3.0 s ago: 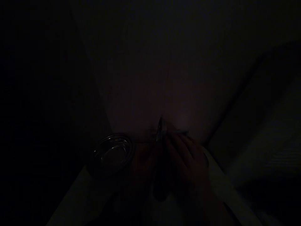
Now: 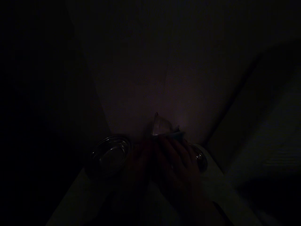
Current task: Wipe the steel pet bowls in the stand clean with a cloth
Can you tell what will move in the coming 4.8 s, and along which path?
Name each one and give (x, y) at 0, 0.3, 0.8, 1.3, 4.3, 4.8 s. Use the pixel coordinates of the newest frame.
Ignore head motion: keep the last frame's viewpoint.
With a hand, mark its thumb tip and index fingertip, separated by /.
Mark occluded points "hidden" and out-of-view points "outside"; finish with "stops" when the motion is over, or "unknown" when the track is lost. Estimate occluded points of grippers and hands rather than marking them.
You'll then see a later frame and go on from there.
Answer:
steel pet bowl: (162, 136) (166, 140) (167, 141) (162, 136) (165, 136) (166, 137)
blue cleaning cloth: (166, 156) (166, 168) (167, 170) (164, 157) (166, 158) (167, 160)
right hand: (158, 162)/(154, 145) (161, 159)/(158, 141) (165, 156)/(163, 137) (161, 159)/(158, 141) (162, 160)/(158, 144) (162, 159)/(158, 144)

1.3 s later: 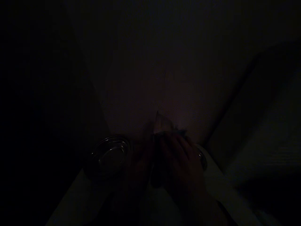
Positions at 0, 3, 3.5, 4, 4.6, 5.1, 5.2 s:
steel pet bowl: (163, 134) (166, 134) (168, 136) (168, 138) stops
blue cleaning cloth: (166, 156) (168, 156) (169, 158) (168, 160) (166, 163) (166, 156) (167, 165)
right hand: (163, 158)/(159, 140) (164, 159)/(159, 143) (164, 158)/(159, 142) (161, 158)/(158, 142) (167, 153)/(163, 138) (163, 156)/(159, 140) (167, 153)/(163, 136)

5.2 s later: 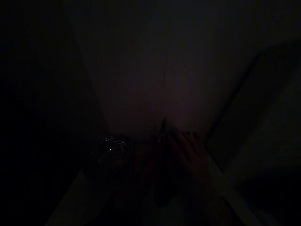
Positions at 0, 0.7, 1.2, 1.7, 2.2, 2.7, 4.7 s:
blue cleaning cloth: (168, 164) (168, 165) (167, 157) (166, 154) (168, 155) (169, 160) (168, 159)
right hand: (168, 152)/(164, 136) (169, 151)/(166, 136) (165, 156)/(161, 140) (161, 159)/(158, 143) (161, 160)/(158, 142) (163, 158)/(161, 140) (167, 155)/(163, 136)

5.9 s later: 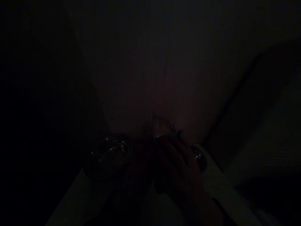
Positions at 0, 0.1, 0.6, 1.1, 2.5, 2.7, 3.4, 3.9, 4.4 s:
steel pet bowl: (162, 136) (163, 137) (165, 139) (167, 142) (167, 138) (169, 143) (168, 145) (170, 142) (166, 138)
blue cleaning cloth: (166, 159) (165, 161) (166, 160) (167, 167) (167, 158) (168, 174) (169, 176) (168, 171) (167, 159)
left hand: (152, 140)/(157, 132) (154, 144)/(158, 136) stops
right hand: (163, 163)/(156, 148) (165, 160)/(160, 144) (162, 161)/(157, 145) (165, 158)/(161, 141) (164, 160)/(159, 144) (168, 156)/(166, 138) (168, 153)/(166, 136) (166, 156)/(165, 138) (161, 161)/(158, 143)

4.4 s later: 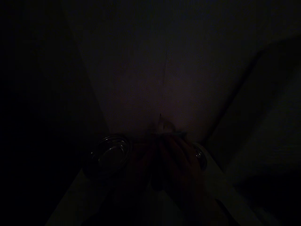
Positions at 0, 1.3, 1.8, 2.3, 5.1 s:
blue cleaning cloth: (166, 158) (165, 162) (163, 160) (166, 159) (167, 166)
left hand: (153, 143)/(158, 138) (154, 145)/(161, 144) (152, 144)/(157, 142) (148, 136)/(152, 129) (152, 151)/(156, 146)
right hand: (161, 160)/(157, 142) (163, 159)/(160, 140) (163, 160)/(158, 141) (164, 164)/(154, 151) (173, 156)/(164, 141)

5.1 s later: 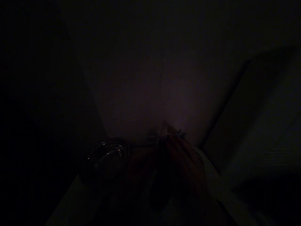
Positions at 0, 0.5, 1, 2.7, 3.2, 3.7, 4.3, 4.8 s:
steel pet bowl: (169, 143) (166, 138) (166, 137) (170, 142) (165, 137) (163, 137) (172, 146) (173, 148)
blue cleaning cloth: (166, 169) (165, 167) (165, 168) (168, 173) (166, 166) (166, 165) (168, 176) (168, 179)
left hand: (151, 155)/(155, 150) (147, 149)/(151, 140) (143, 149)/(149, 142) (156, 155)/(159, 145) (152, 146)/(158, 139) unknown
right hand: (172, 160)/(163, 145) (172, 163)/(162, 147) (172, 163)/(164, 147) (167, 159)/(164, 143) (164, 167)/(155, 154) (162, 169)/(152, 158) (168, 157)/(166, 142) (168, 156)/(165, 143)

